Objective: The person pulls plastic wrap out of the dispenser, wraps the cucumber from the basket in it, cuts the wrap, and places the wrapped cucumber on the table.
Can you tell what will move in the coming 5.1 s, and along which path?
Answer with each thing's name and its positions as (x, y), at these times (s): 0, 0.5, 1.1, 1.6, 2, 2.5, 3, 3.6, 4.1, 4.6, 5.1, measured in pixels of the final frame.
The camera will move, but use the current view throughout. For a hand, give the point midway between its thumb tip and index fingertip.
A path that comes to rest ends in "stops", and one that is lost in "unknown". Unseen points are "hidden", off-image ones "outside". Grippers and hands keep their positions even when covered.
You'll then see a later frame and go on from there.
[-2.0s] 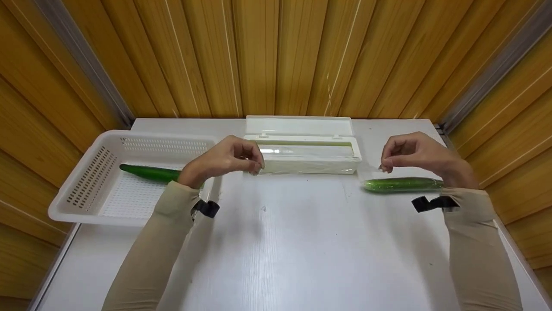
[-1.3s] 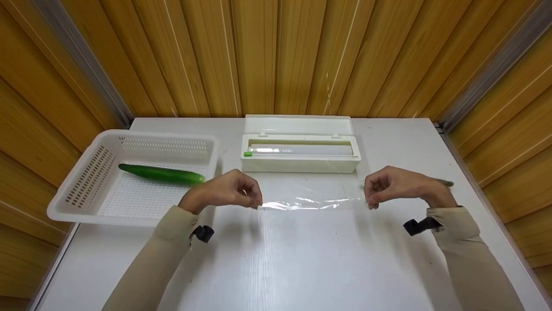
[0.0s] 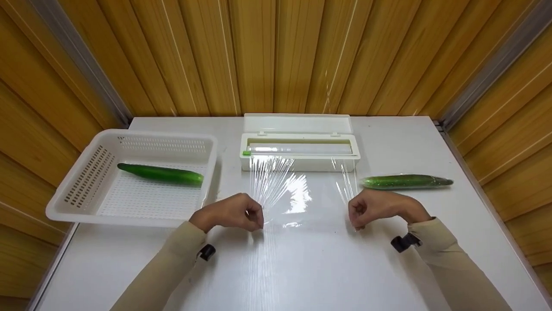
left hand: (263, 231) (265, 236) (256, 241) (258, 245) (261, 246) (267, 237) (269, 237) (269, 234) (272, 222) (247, 187) (212, 166)
right hand: (361, 228) (361, 232) (363, 243) (358, 243) (354, 240) (348, 226) stops

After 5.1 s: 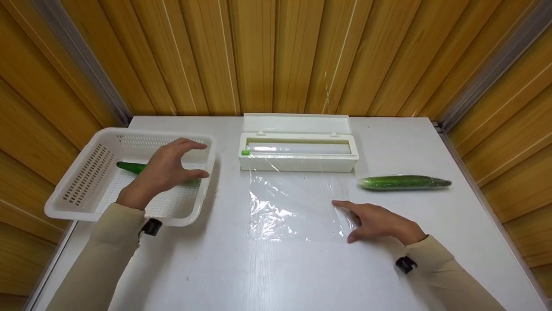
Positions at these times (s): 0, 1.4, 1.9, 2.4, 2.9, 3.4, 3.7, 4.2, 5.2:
green cucumber: (159, 174) (159, 174) (161, 172) (160, 173) (157, 169) (150, 163) (148, 158) (154, 150) (213, 155)
left hand: (211, 165) (176, 171) (174, 176) (175, 177) (174, 174) (170, 167) (168, 162) (176, 155) (233, 161)

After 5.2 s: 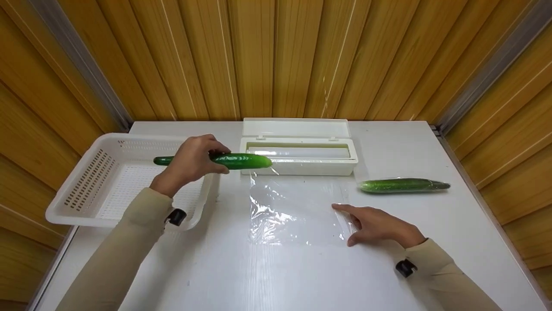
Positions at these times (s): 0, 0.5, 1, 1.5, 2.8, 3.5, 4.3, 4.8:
clear plastic wrap sheet: (299, 208) (299, 208) (299, 208) (299, 208) (299, 208) (299, 208) (315, 197) (319, 196)
green cucumber: (214, 161) (245, 171) (278, 185) (298, 201) (303, 215) stops
left hand: (233, 165) (263, 176) (294, 190) (312, 205) (317, 218) stops
right hand: (344, 228) (344, 228) (345, 228) (349, 233) (344, 227) (355, 236) (359, 244) (362, 227)

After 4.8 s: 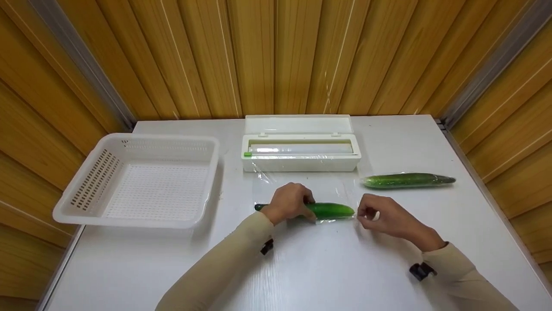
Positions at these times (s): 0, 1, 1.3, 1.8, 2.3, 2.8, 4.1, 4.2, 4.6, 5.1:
clear plastic wrap sheet: (317, 193) (316, 190) (314, 190) (312, 190) (312, 190) (312, 190) (295, 193) stops
left hand: (320, 215) (319, 213) (319, 214) (320, 214) (319, 214) (320, 213) (265, 230) (264, 228) (265, 214) (266, 203)
right hand: (365, 222) (354, 206) (352, 209) (350, 210) (351, 216) stops

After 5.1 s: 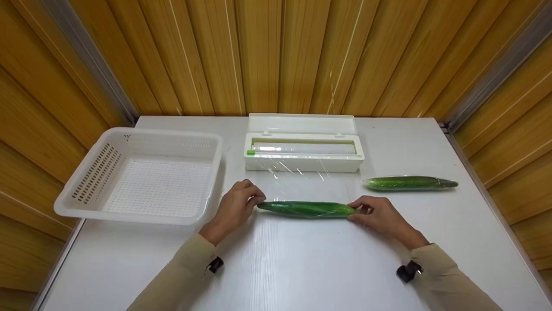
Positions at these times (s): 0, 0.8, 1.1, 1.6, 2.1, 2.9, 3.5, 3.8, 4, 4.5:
right hand: (353, 217) (354, 216) (354, 215) (354, 215) (352, 210) (352, 206) (353, 206) (352, 205) (352, 204) (348, 200)

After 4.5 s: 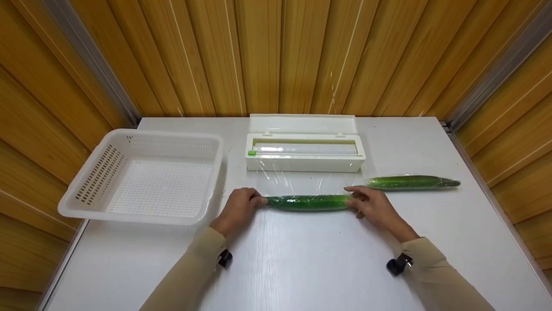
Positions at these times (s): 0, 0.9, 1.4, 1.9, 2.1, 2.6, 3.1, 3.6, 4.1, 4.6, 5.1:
green cucumber: (306, 203) (305, 200) (305, 199) (305, 199) (305, 198) (305, 197) (305, 194) stops

